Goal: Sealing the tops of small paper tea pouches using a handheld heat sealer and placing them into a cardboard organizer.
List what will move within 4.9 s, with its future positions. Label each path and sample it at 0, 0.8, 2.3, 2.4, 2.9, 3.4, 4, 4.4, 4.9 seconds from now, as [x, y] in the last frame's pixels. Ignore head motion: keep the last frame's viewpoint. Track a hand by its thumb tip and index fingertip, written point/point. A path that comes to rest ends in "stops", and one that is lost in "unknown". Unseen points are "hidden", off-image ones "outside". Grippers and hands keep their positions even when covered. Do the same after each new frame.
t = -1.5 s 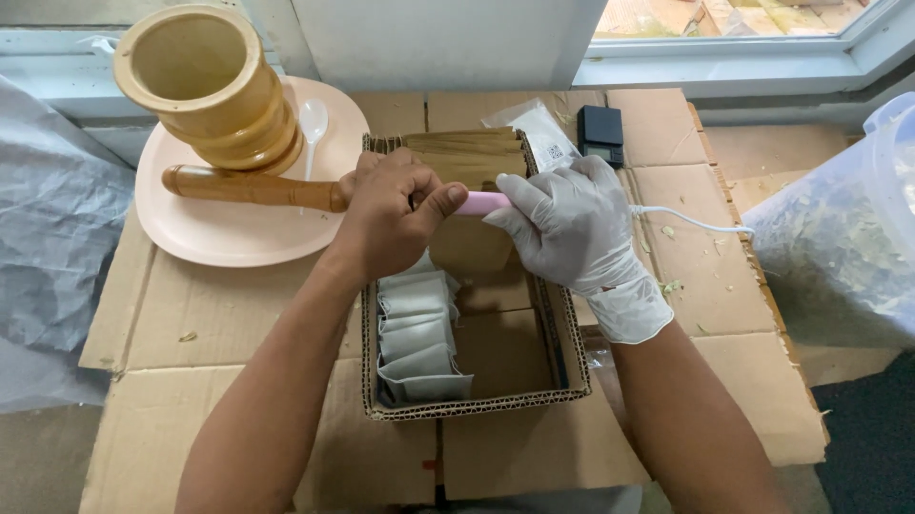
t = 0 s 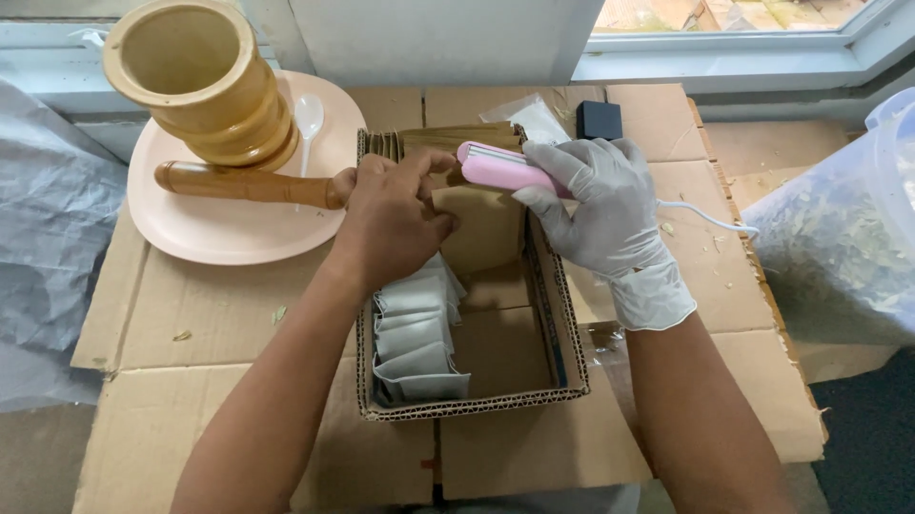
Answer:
pink handheld heat sealer: [540, 176] [567, 180] [680, 217] [676, 216] [696, 255] stops
brown paper tea pouch: [479, 228] [499, 213] [499, 213] [499, 213] [499, 213] [467, 219] [469, 221] [474, 225] [480, 220]
left hand: [450, 224]/[452, 164] [502, 200]/[486, 123] [682, 275]/[666, 204] [671, 274]/[656, 202] [496, 230]/[492, 173] [462, 294]/[450, 283] [456, 299]/[429, 298] [428, 223]/[436, 205] [459, 221]/[445, 165]
right hand: [519, 192]/[526, 149] [536, 210]/[561, 141] [657, 229]/[681, 201] [652, 226]/[677, 194] [572, 229]/[575, 185] [473, 231]/[464, 173] [479, 227]/[485, 181] [484, 219]/[486, 171] [491, 205]/[490, 165]

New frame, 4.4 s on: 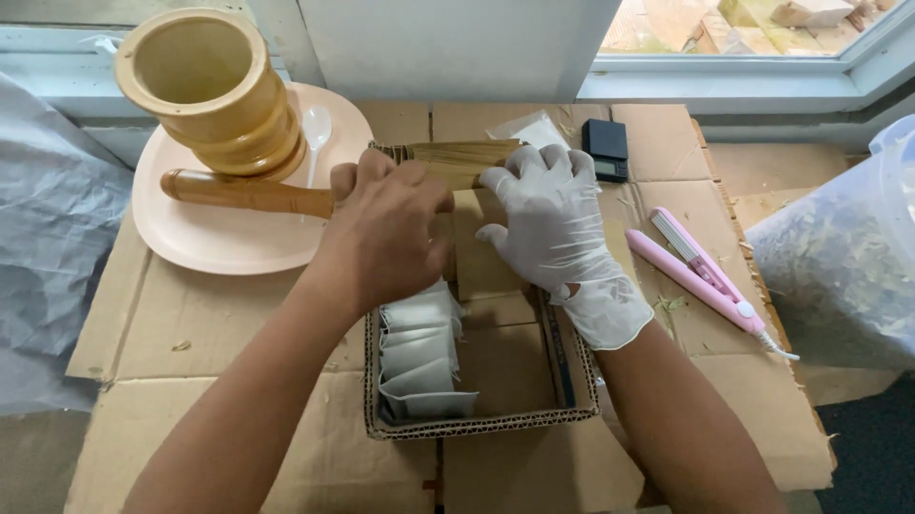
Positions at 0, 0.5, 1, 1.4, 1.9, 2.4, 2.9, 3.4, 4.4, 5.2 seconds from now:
brown paper tea pouch: [479, 240] [485, 235] [490, 235] [487, 222] [494, 221] [487, 226] [488, 225] [484, 236] [476, 230] [477, 240]
left hand: [434, 237]/[442, 220] [464, 236]/[452, 180] [460, 235]/[450, 179] [461, 221]/[444, 174] [453, 196]/[477, 184] [452, 221]/[455, 216] [447, 193]/[470, 192] [454, 210]/[465, 205] [450, 229]/[436, 239] [450, 226]/[443, 219]
right hand: [488, 234]/[492, 187] [496, 220]/[496, 181] [500, 193]/[501, 175] [509, 184]/[510, 161] [520, 193]/[513, 139] [517, 203]/[502, 176] [519, 199]/[512, 174] [510, 216]/[499, 207] [513, 243]/[514, 216] [509, 249]/[519, 218]

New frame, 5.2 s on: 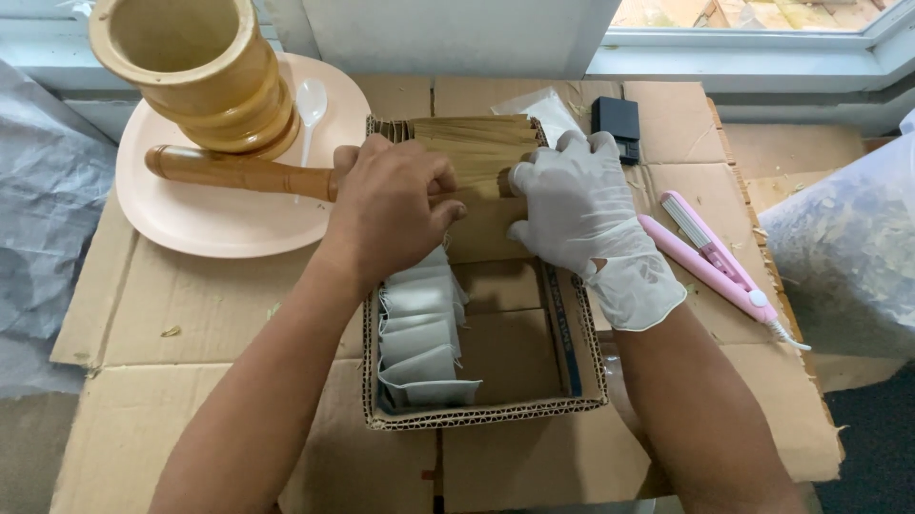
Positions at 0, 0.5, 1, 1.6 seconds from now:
left hand: [455, 209]/[448, 201] [422, 204]/[421, 197] [432, 204]/[431, 200] [422, 196]/[432, 216]
right hand: [517, 234]/[527, 201] [507, 225]/[521, 192] [496, 237]/[511, 195] [507, 225]/[523, 192]

